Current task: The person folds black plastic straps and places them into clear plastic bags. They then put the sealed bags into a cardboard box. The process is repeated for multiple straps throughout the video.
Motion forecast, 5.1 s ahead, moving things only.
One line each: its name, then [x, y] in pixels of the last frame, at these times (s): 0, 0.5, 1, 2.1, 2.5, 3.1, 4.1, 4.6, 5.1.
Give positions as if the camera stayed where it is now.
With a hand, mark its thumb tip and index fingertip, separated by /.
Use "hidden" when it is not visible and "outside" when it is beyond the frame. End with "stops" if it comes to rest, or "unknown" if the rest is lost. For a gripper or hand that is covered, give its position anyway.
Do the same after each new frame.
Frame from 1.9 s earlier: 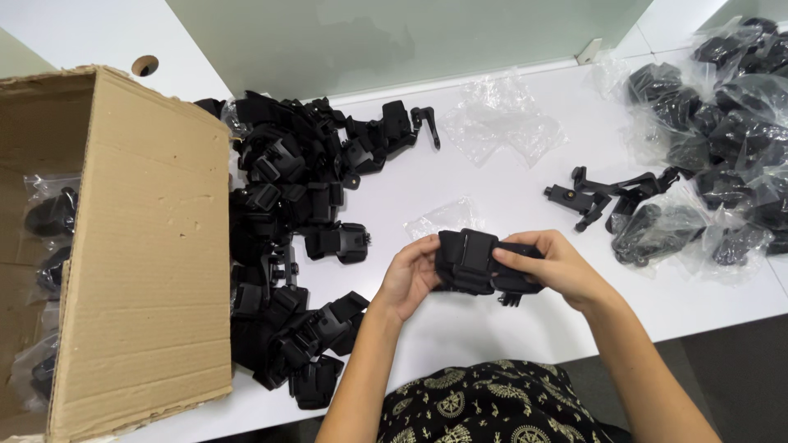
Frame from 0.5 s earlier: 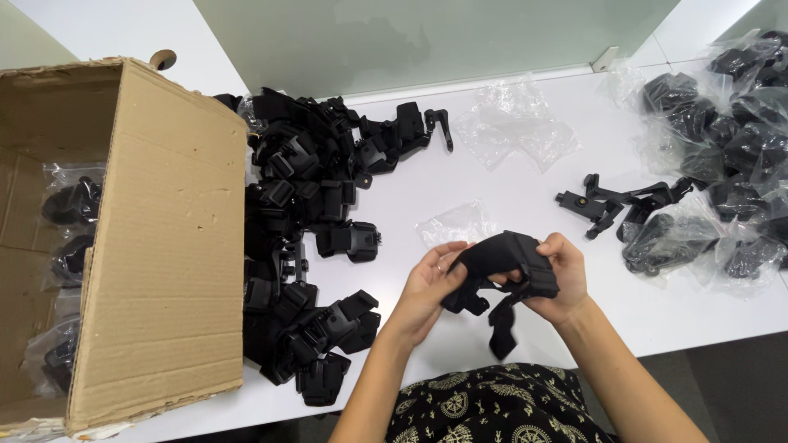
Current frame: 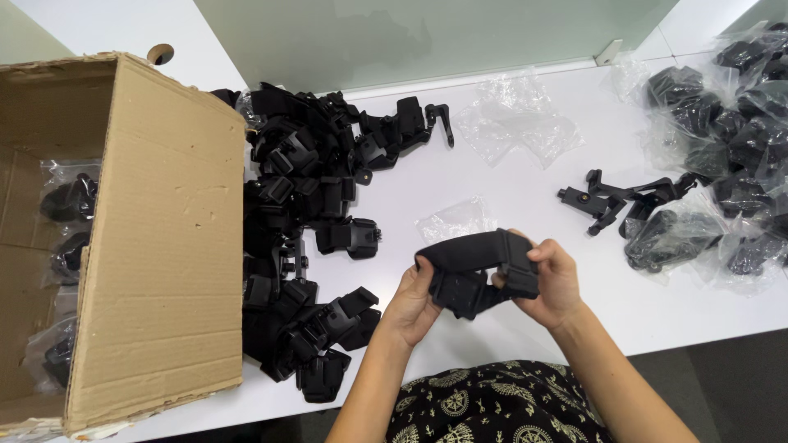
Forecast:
black strap with plastic mount: [483, 265] [470, 266] [454, 284] [442, 270] [438, 288] [444, 292] [444, 274] [429, 272] [425, 283]
left hand: [420, 257]/[449, 263] [429, 275]/[440, 254] [412, 249]/[439, 234] [421, 246]/[430, 232] [399, 246]/[434, 258] [432, 253]/[461, 244] [437, 253]/[440, 242] [422, 246]/[421, 238] [421, 248]/[408, 234]
right hand: [532, 252]/[510, 248] [519, 238]/[488, 244] [474, 270]/[460, 274] [469, 287]/[468, 261] [470, 305]/[458, 291] [437, 320]/[485, 219] [464, 276]/[466, 247] [439, 302]/[432, 275] [446, 311]/[446, 313]

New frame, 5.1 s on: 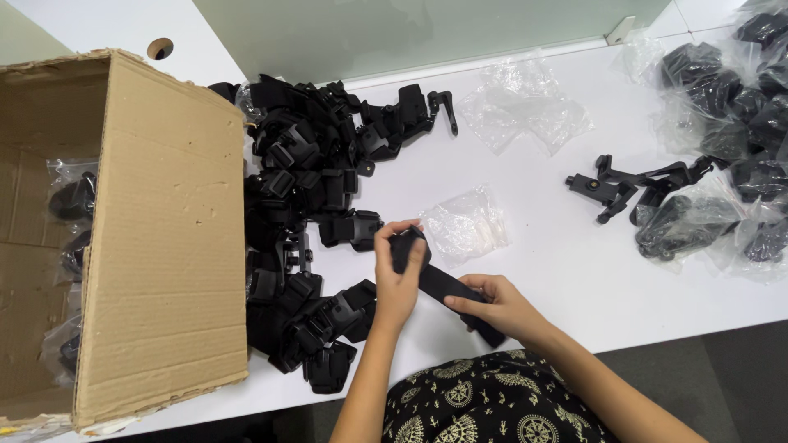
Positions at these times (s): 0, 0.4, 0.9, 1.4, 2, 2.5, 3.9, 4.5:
black strap with plastic mount: [428, 276] [448, 276] [471, 293] [473, 304] [440, 264] [472, 293] [469, 281] [543, 251]
clear plastic zip bag: [464, 225] [464, 225] [464, 225] [464, 225] [464, 225] [464, 225] [464, 225] [482, 215]
left hand: [424, 240]/[411, 226] [454, 275]/[438, 238] [459, 311]/[456, 249] [461, 313]/[467, 267] [385, 246]/[385, 232] [449, 284]/[455, 263] [448, 275]/[458, 281] [487, 264]/[446, 202]
right hand: [451, 304]/[451, 305] [460, 289]/[471, 259] [514, 238]/[483, 230] [487, 263]/[482, 244] [533, 303]/[557, 303] [522, 230]/[515, 226] [480, 306]/[459, 289] [557, 255]/[559, 243]

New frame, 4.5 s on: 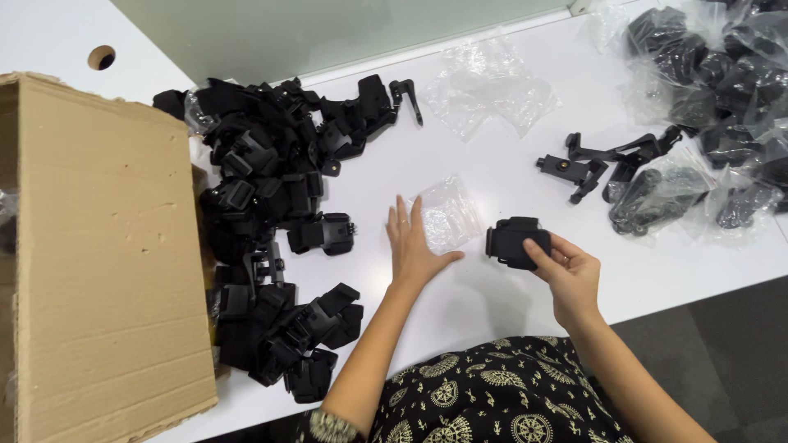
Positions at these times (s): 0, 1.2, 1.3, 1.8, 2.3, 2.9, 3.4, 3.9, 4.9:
black strap with plastic mount: [517, 242] [498, 233] [484, 237] [465, 259] [466, 280] [461, 276] [449, 277] [437, 293] [453, 283]
clear plastic zip bag: [447, 215] [435, 251] [434, 254] [444, 268] [461, 282] [461, 279] [449, 283] [440, 297] [451, 286]
left hand: [464, 258]/[418, 198] [458, 273]/[429, 215] [460, 276]/[431, 217] [471, 292]/[448, 228] [483, 300]/[467, 239] [449, 309]/[440, 242] [426, 262]/[427, 252] [422, 275]/[412, 264] [417, 279]/[415, 276]
right hand: [530, 245]/[533, 232] [518, 236]/[520, 219] [502, 244]/[506, 221] [473, 263]/[481, 242] [457, 286]/[460, 265] [456, 309]/[446, 292] [461, 312]/[461, 298] [471, 300]/[479, 294] [489, 276]/[494, 265]

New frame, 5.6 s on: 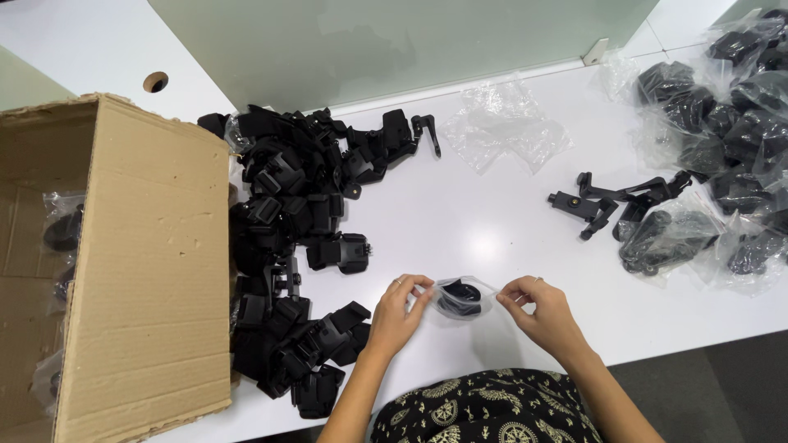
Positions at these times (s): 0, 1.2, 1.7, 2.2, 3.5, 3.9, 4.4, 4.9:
black strap with plastic mount: [459, 298] [462, 302] [462, 301] [459, 300] [442, 286] [444, 293] [403, 295] [287, 293]
clear plastic zip bag: [462, 298] [462, 302] [462, 300] [459, 299] [442, 285] [444, 294] [401, 297] [281, 289]
left hand: [434, 294]/[429, 288] [443, 296]/[437, 293] [445, 302]/[440, 289] [446, 298]/[442, 295] [436, 284]/[432, 282] [439, 291]/[439, 287] [395, 275]/[388, 275] [264, 263]/[224, 270]
right hand: [499, 298]/[503, 295] [489, 299]/[492, 295] [487, 300]/[482, 289] [479, 297]/[481, 295] [459, 283]/[461, 277] [454, 295]/[455, 286] [407, 280]/[410, 271] [311, 255]/[343, 233]

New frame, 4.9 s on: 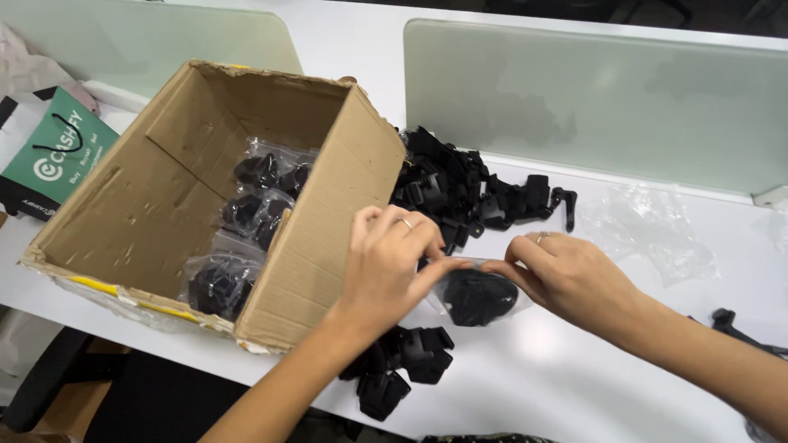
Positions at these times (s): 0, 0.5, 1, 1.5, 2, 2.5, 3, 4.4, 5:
black strap with plastic mount: [478, 295] [350, 174] [249, 101] [265, 161] [317, 211] [309, 227] [309, 227] hidden hidden
clear plastic zip bag: [478, 290] [341, 152] [246, 87] [267, 153] [317, 203] [309, 220] [309, 220] hidden hidden
clear plastic zip bag: hidden hidden hidden hidden hidden hidden hidden [632, 231] [588, 303]
left hand: [468, 264]/[435, 255] [302, 141]/[271, 140] [245, 123]/[224, 88] [278, 183]/[256, 144] [315, 243]/[306, 199] [293, 205]/[278, 163] [248, 180]/[220, 144] [518, 318]/[537, 258] [520, 314]/[537, 257]
right hand: [492, 273]/[526, 267] [331, 168]/[396, 171] [258, 73]/[252, 93] [282, 88]/[284, 122] [283, 85]/[288, 123] [271, 129]/[291, 134] [278, 117]/[295, 126] [600, 272]/[623, 241] [557, 358]/[559, 330]

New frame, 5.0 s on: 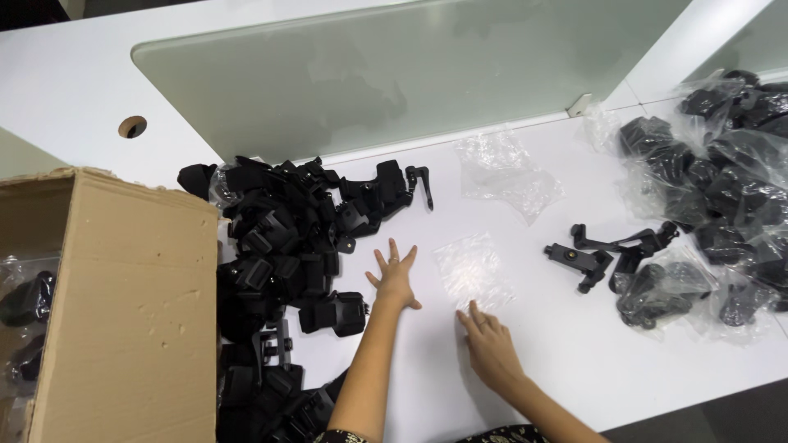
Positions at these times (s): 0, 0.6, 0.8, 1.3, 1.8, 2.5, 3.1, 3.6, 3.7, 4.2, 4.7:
clear plastic zip bag: [474, 273] [470, 313] [479, 325] [440, 331] [434, 346] [443, 366] [439, 318] [452, 310] stops
black strap with plastic mount: [332, 314] [332, 314] [332, 314] [332, 314] [332, 314] [332, 314] [332, 314] [341, 304] [340, 301] [398, 317] [430, 349]
left hand: [421, 312]/[416, 248] [413, 341]/[404, 314] [442, 357]/[439, 343] [448, 338]/[434, 325] [412, 329]/[406, 320] [421, 354]/[428, 315] [434, 341]/[423, 316] [362, 335]/[356, 297] [353, 331]/[353, 294] [374, 317]/[387, 332] [426, 336]/[422, 330]
right hand: [466, 339]/[459, 312] [473, 342]/[470, 333] [461, 343]/[459, 333] [447, 335]/[443, 323] [462, 313]/[469, 307] [456, 331]/[446, 324] [467, 318]/[461, 296] [498, 312]/[498, 290] [488, 312]/[489, 288] [444, 328]/[441, 304] [450, 334]/[440, 312]

